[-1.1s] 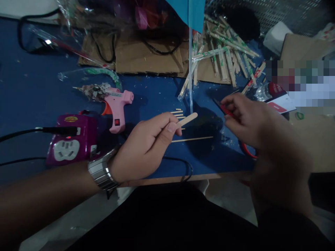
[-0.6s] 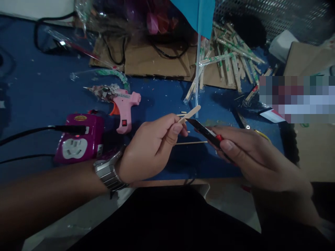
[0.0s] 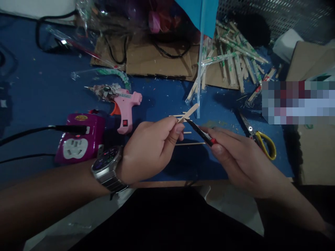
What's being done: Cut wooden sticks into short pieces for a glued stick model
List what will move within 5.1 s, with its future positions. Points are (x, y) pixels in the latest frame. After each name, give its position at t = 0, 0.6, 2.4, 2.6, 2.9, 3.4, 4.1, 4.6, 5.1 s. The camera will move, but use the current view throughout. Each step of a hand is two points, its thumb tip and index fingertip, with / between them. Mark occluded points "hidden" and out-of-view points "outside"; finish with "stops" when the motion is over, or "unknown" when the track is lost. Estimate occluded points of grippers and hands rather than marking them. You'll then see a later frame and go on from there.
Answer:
flat wooden popsicle stick: (184, 117) (185, 118) (185, 121) (187, 122) (189, 123) (184, 117) (177, 112) (189, 131) (194, 152)
red utility knife: (210, 140) (212, 141) (207, 140) (207, 141) (207, 138) (209, 141) (207, 137) (223, 119) (230, 124)
right hand: (207, 149)/(188, 130) (211, 152)/(190, 128) (203, 147)/(189, 131) (202, 146)/(188, 130) (201, 145)/(188, 131) (203, 145)/(190, 128) (204, 142)/(192, 124) (215, 120)/(216, 103) (206, 154)/(206, 167)

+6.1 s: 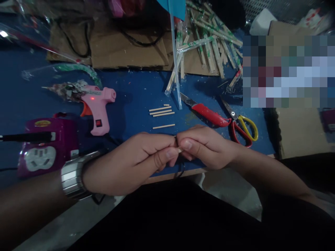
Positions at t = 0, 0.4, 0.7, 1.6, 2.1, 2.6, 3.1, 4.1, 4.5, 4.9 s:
flat wooden popsicle stick: (175, 149) (178, 149) (175, 147) (173, 139) (169, 133) (174, 133) (184, 109) (140, 87) stops
red utility knife: (207, 113) (207, 113) (207, 113) (207, 113) (207, 113) (207, 113) (207, 113) (207, 113) (206, 107) (210, 100)
short popsicle stick tip: hidden hidden hidden hidden (187, 124) (197, 83) stops
left hand: (180, 149)/(169, 169) (180, 148)/(173, 168) (178, 145)/(175, 164) (167, 141)/(166, 152) (166, 131)/(172, 142) (168, 134)/(163, 150) (173, 141)/(159, 154) (173, 148)/(168, 145) (163, 138)/(157, 131) (154, 131)/(154, 131)
right hand: (179, 149)/(189, 163) (183, 141)/(187, 159) (179, 140)/(183, 157) (177, 141)/(186, 147) (189, 125)/(186, 127) (177, 141)/(169, 123) (189, 112)/(184, 107) (180, 91)/(177, 80) (198, 109)/(194, 97) (205, 102)/(193, 94)

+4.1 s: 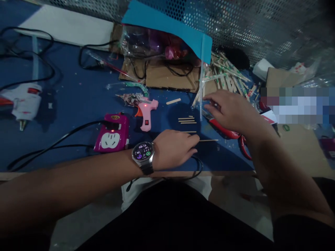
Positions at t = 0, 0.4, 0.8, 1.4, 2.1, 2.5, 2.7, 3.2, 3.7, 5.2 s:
red utility knife: (220, 127) (222, 119) (227, 116) (226, 119) (224, 119) (220, 132) (218, 136) (215, 137) stops
left hand: (194, 149)/(189, 147) (186, 141)/(181, 135) (180, 134)/(179, 134) (178, 130)/(176, 134) (185, 133)/(181, 132) (178, 130)/(174, 132) (175, 118)/(170, 121) (171, 103)/(165, 101) (172, 103)/(172, 101) (172, 105)/(170, 100)
right hand: (204, 107)/(201, 100) (214, 122)/(210, 113) (221, 117)/(211, 110) (217, 120)/(206, 112) (215, 119)/(206, 110) (208, 138)/(211, 135) (207, 142)/(211, 141) (206, 142)/(209, 141) stops

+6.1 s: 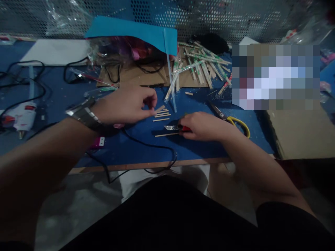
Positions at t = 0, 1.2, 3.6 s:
right hand: (183, 134)/(185, 133) (178, 128)/(175, 127) (179, 130)/(177, 131)

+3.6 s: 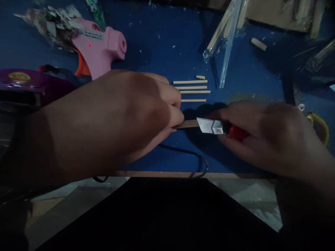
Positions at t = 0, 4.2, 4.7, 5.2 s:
red utility knife: (237, 132) (229, 130) hidden hidden
right hand: (222, 127)/(213, 126) (211, 124)/(213, 128) unknown

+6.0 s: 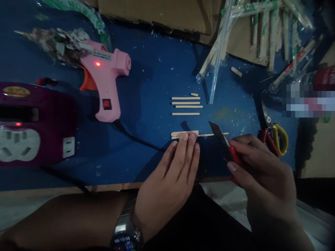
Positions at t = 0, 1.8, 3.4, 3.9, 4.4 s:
red utility knife: (234, 155) hidden hidden (242, 152) (236, 148)

